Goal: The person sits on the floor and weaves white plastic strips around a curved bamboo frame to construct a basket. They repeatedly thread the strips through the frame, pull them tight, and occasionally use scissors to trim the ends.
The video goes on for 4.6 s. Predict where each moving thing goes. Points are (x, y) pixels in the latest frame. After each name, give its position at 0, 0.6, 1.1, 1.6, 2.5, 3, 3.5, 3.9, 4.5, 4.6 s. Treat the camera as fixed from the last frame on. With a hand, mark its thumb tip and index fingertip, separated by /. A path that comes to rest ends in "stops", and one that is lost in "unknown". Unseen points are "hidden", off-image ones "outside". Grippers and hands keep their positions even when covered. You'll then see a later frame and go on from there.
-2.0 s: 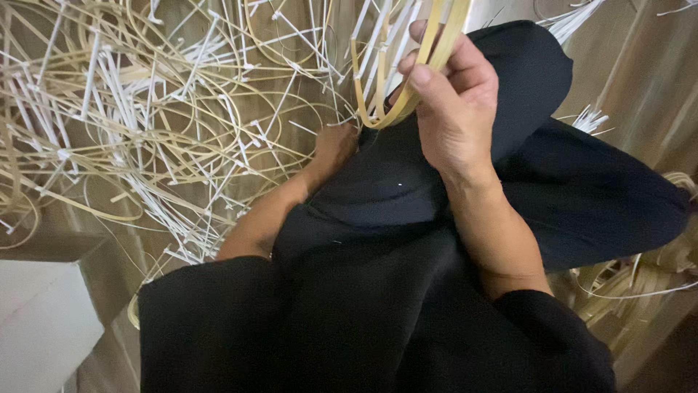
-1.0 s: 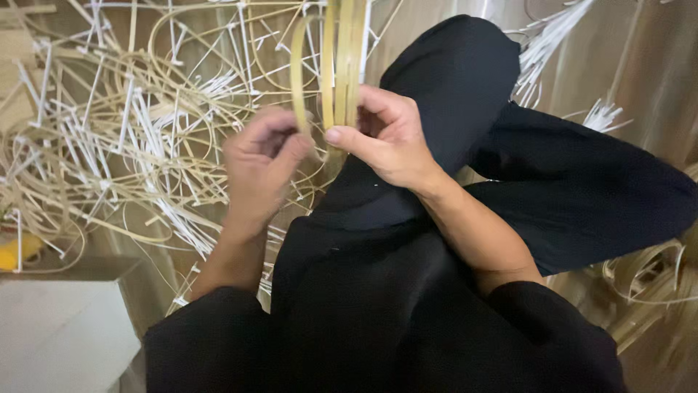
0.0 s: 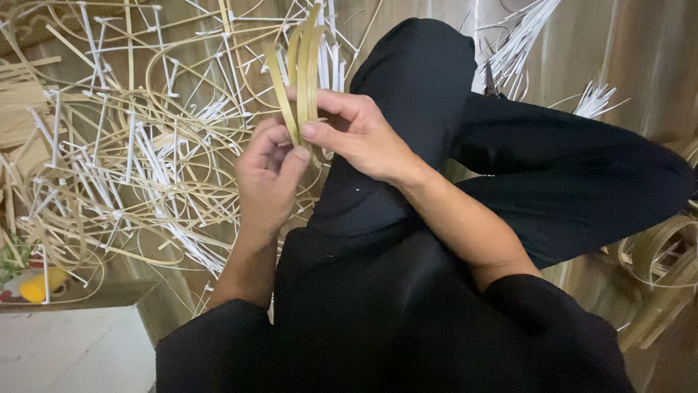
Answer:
bunch of curved bamboo frames with white crossbars: (305, 82) (77, 77) outside outside outside outside outside outside (503, 2) (500, 11)
left hand: (304, 148)/(302, 132) (31, 135)/(29, 138) outside outside outside outside outside/(408, 10) outside/(413, 17) (485, 4)/(472, 20) (480, 13)/(467, 31)
right hand: (304, 130)/(282, 94) (265, 130)/(286, 52) outside unknown

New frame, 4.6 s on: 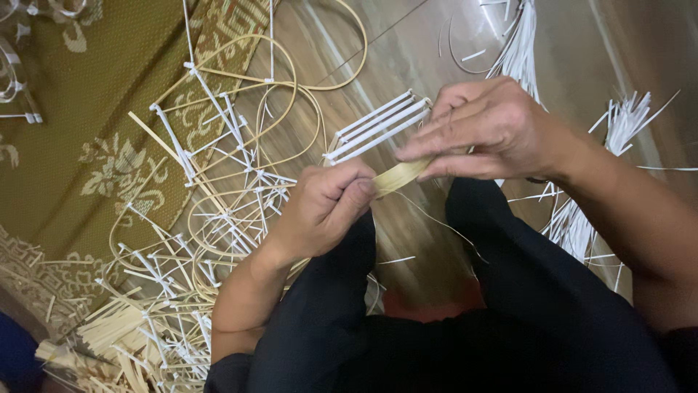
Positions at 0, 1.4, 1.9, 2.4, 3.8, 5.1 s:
bunch of curved bamboo frames with white crossbars: (393, 160) (383, 147) (382, 143) (309, 77) (324, 103) (330, 116)
left hand: (373, 182)/(374, 193) (366, 165)/(362, 183) (357, 153)/(361, 170) (213, 149)/(230, 173) (237, 174)/(257, 179) (251, 185)/(270, 179)
right hand: (425, 178)/(407, 157) (410, 162)/(392, 142) (402, 155)/(381, 134) (610, 41)/(624, 40) (590, 161)/(627, 151) (595, 157)/(627, 146)

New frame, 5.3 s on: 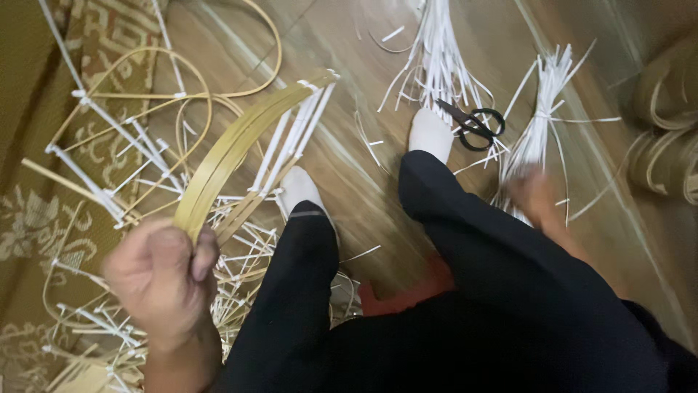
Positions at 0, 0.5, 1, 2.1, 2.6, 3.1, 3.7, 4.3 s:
bunch of curved bamboo frames with white crossbars: (242, 147) (279, 198) (311, 276) (353, 260) (358, 260) (358, 264) (348, 261) (323, 293)
long white plastic strip: (529, 164) (539, 175) (319, 351) (327, 308) (333, 295) (333, 298) (329, 303) (307, 320)
left hand: (167, 231)/(198, 232) (222, 254)/(247, 271) (240, 352)/(262, 346) (287, 283)/(303, 307) (311, 281)/(323, 297) (308, 287)/(320, 304) (299, 282)/(312, 301) (242, 317)/(266, 342)
right hand: (509, 184)/(521, 178) (558, 187)/(543, 174) (377, 379)/(380, 378) (356, 347)/(351, 346) (354, 315)/(358, 320) (356, 316)/(362, 320) (347, 327)/(356, 332) (350, 332)/(341, 324)

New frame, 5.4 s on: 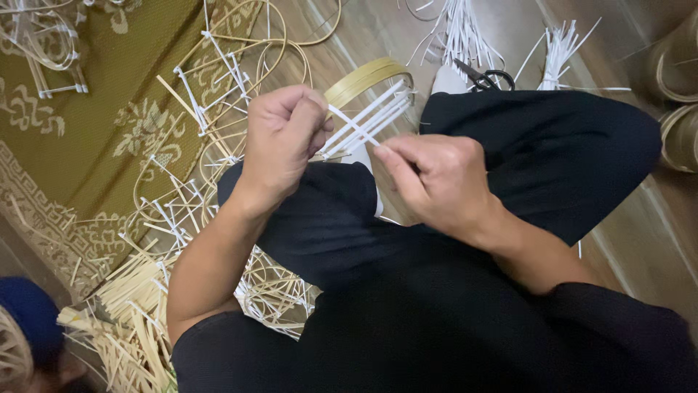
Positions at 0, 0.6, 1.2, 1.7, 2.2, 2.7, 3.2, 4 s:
bunch of curved bamboo frames with white crossbars: (365, 93) (393, 126) (360, 76) (365, 109) (367, 104) (369, 98) (381, 92) outside
long white plastic strip: (356, 127) (343, 107) (312, 63) (352, 106) (360, 60) (370, 96) (358, 83) (315, 70)
left hand: (318, 101)/(326, 126) (340, 132)/(345, 154) (320, 90)/(327, 104) (377, 121)/(388, 109) (361, 105)/(366, 118) (346, 93)/(349, 111) (346, 103)/(350, 121) outside/(195, 6)
right hand: (380, 148)/(379, 149) (332, 88)/(324, 90) (353, 120)/(364, 70) (365, 104)/(362, 94) (370, 92)/(373, 98) (373, 134)/(373, 138) (369, 134)/(369, 136) (430, 119)/(424, 123)

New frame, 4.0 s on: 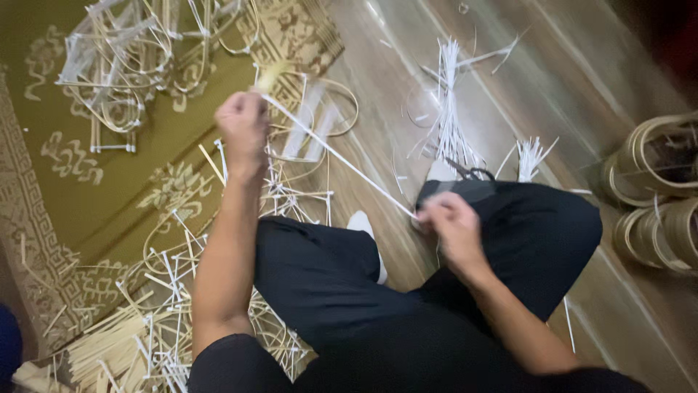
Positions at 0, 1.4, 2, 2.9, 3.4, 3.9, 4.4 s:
bunch of curved bamboo frames with white crossbars: (286, 93) (400, 194) (357, 154) (335, 143) (384, 165) (348, 138) (388, 169)
long white plastic strip: (340, 158) (361, 174) (365, 166) (403, 172) (380, 177) (377, 186) (375, 193)
left hand: (255, 89)/(262, 108) (365, 198)/(371, 211) (377, 195)/(382, 196) (375, 199)/(364, 197) (362, 167)/(361, 179) (335, 138)/(334, 149) (360, 182)/(357, 193)
right hand: (429, 204)/(424, 208) (354, 155)/(359, 154) (398, 183)/(394, 161) (409, 210)/(402, 213) (387, 213)/(385, 213) (448, 211)/(443, 186) (384, 203)/(378, 209)

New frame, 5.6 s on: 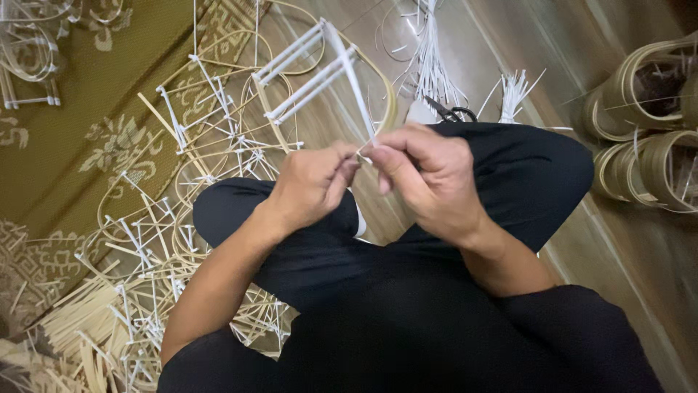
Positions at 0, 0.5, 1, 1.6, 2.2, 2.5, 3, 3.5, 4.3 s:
bunch of curved bamboo frames with white crossbars: (333, 93) (366, 115) (273, 79) (367, 137) (379, 146) (351, 125) (344, 110) (296, 90) (372, 154)
long white plastic strip: (358, 96) (348, 138) (367, 222) (348, 168) (329, 136) (349, 135) (348, 148) (382, 173) (381, 222)
left hand: (355, 165)/(361, 155) (336, 143)/(338, 154) (242, 67)/(248, 89) (344, 169)/(339, 172) (340, 164)/(349, 176) (357, 163)/(370, 167) (315, 116)/(321, 126) (265, 95)/(266, 105) (349, 167)/(348, 176)
right hand: (376, 154)/(365, 155) (366, 180)/(362, 175) (387, 244)/(371, 225) (360, 170)/(361, 181) (328, 139)/(317, 118) (380, 161)/(378, 128) (366, 182)/(366, 181) (398, 225)/(391, 200) (353, 157)/(356, 163)

